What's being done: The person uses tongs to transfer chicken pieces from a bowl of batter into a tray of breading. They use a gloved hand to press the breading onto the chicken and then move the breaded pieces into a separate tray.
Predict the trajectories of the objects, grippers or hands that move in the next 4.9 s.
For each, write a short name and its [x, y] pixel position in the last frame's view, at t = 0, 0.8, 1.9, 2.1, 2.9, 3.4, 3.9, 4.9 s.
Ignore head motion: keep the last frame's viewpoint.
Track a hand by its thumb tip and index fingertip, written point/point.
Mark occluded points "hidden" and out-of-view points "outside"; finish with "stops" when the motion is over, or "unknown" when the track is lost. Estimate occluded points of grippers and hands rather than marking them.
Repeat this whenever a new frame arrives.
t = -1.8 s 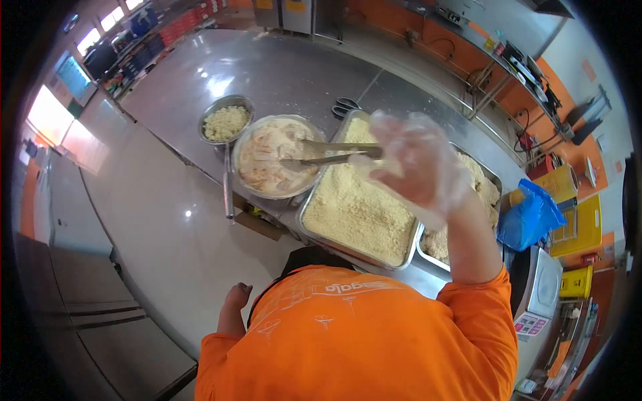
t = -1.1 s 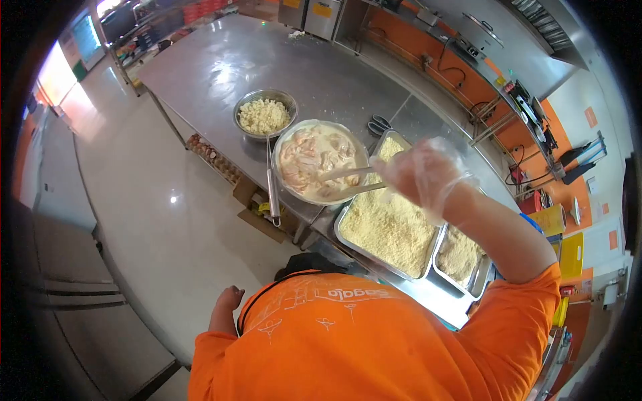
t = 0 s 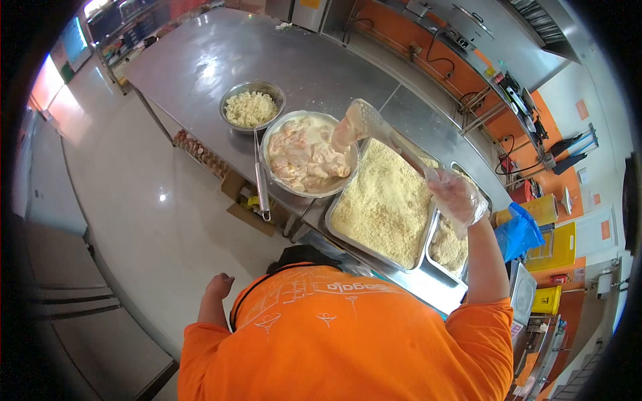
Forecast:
metal tongs: [396, 140] [374, 171] [365, 171] [365, 164] [355, 157] [348, 167] [359, 162] [354, 166]
right hand: [428, 181]/[429, 179] [420, 192]/[419, 168] [396, 196]/[393, 199] [398, 198]/[395, 194] [396, 177]/[397, 172] [392, 196]/[385, 170] [387, 186]/[386, 195] [396, 202]/[391, 194]

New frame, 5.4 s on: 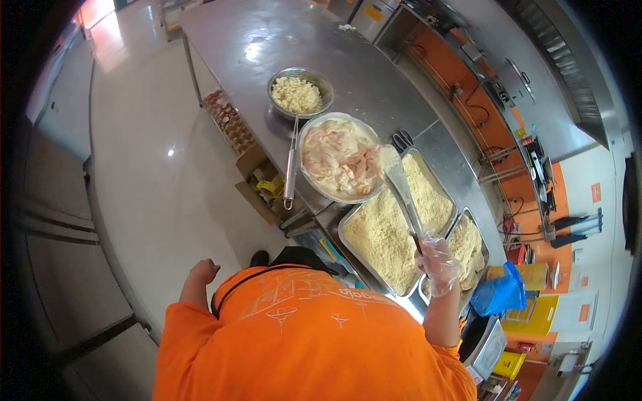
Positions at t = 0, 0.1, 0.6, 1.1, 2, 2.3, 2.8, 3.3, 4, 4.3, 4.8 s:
metal tongs: [403, 195] [413, 198] [457, 239] [435, 241] [409, 189] [380, 182] [414, 172] [402, 165] [386, 177] [386, 181] [419, 173]
small battered chicken piece: [369, 160] [380, 166] [433, 205] [396, 210] stops
left hand: [219, 266]/[211, 267] [220, 264]/[213, 264] [235, 254]/[227, 252] [236, 253]/[228, 251] [229, 252]/[221, 252] [223, 274]/[216, 274] [219, 263]/[212, 264] stops
right hand: [417, 246]/[417, 243] [423, 254]/[425, 252] [454, 283]/[457, 282] [446, 281]/[455, 268] [446, 196]/[450, 193] [411, 194]/[411, 189] [452, 204]/[450, 198] [430, 197]/[430, 187] [424, 206]/[426, 189] [429, 207]/[432, 203] [447, 205]/[441, 204]

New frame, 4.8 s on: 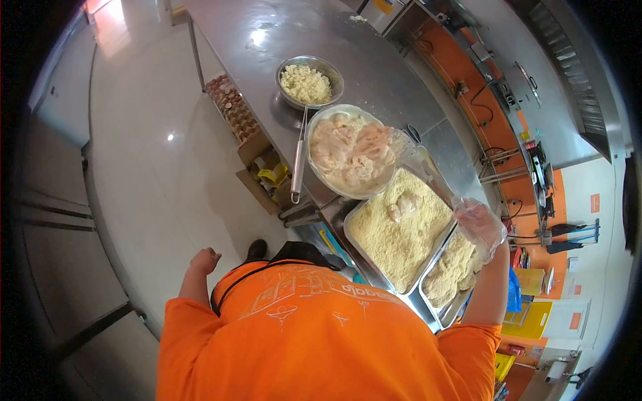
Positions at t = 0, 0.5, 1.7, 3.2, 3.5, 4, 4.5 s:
metal tongs: [429, 172] [388, 155] [436, 190] [395, 169] [407, 169] [403, 192] [403, 192]
large battered chicken piece: [374, 143] [350, 142] [398, 155] [401, 249] stops
left hand: [219, 255]/[213, 255] [220, 258]/[214, 260] [221, 254]/[214, 252] [213, 273]/[205, 273] [221, 263]/[213, 263] [229, 249]/[221, 249] [282, 243]/[275, 242]
right hand: [456, 206]/[449, 205] [428, 181]/[432, 180] [458, 244]/[459, 235] [423, 198]/[428, 181] [466, 175]/[452, 171] [429, 241]/[427, 232] [449, 229]/[445, 226]

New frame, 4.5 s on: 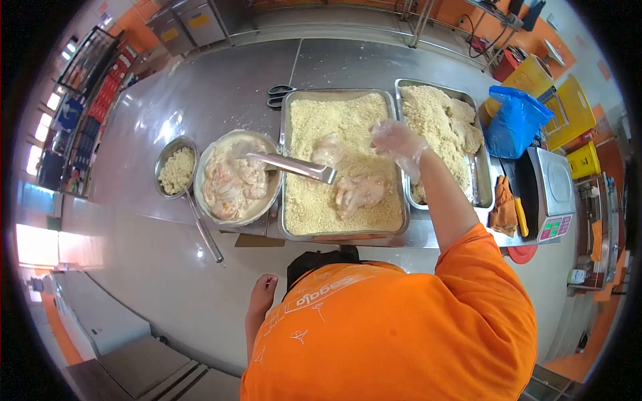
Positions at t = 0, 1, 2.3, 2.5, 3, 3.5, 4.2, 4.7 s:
right hand: [372, 136]/[368, 135] [479, 125]/[476, 120] [359, 166]/[357, 156] [359, 130]/[362, 124] [312, 145]/[296, 158] [310, 178]/[293, 190] [309, 215]/[312, 220] [360, 163]/[358, 158]

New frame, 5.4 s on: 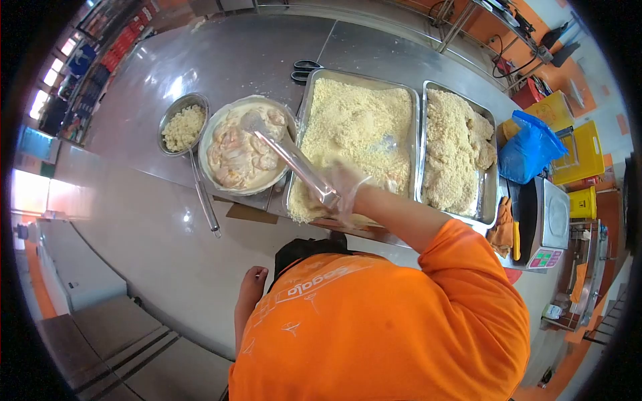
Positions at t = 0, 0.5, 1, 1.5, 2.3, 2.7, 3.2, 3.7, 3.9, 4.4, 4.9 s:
metal tongs: [291, 158] [291, 158] [291, 158] [291, 158] [260, 173] [256, 180] stops
left hand: [266, 270]/[263, 271] [262, 270]/[260, 270] [258, 269]/[256, 269] [256, 267]/[254, 267] [273, 228]/[269, 222] [275, 243]/[249, 235] [257, 278]/[241, 270] [254, 283]/[239, 274] stops
right hand: [325, 186]/[321, 176] [370, 215]/[356, 194] [385, 208]/[386, 193] [325, 212]/[326, 183] [324, 193]/[319, 188] [371, 144]/[369, 140] [359, 166]/[352, 141] [334, 147]/[334, 120] [338, 148]/[337, 120] [340, 176]/[330, 158] [362, 183]/[353, 167]

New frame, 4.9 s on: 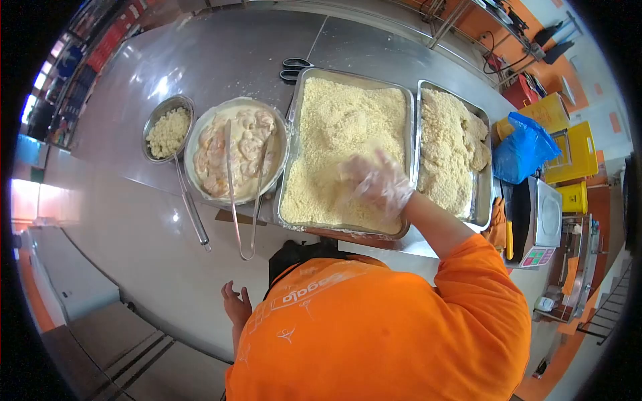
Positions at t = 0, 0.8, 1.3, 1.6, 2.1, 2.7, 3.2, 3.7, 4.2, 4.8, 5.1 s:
left hand: [243, 289]/[230, 282] [240, 281]/[229, 274] [243, 293]/[232, 287] [232, 293]/[220, 287] [235, 296]/[223, 292] [237, 296]/[225, 291] [237, 297]/[225, 292] [238, 299]/[226, 293] [237, 292]/[226, 287] [247, 299]/[236, 295] [240, 286]/[229, 281]
right hand: [355, 189]/[345, 172] [348, 151]/[348, 125] [306, 169]/[301, 144] [329, 100]/[324, 93] [319, 132]/[322, 124] [303, 134]/[304, 112] [337, 133]/[333, 111] [352, 104]/[347, 94] [351, 80]/[329, 79] [332, 108]/[328, 89] [368, 94]/[373, 90]

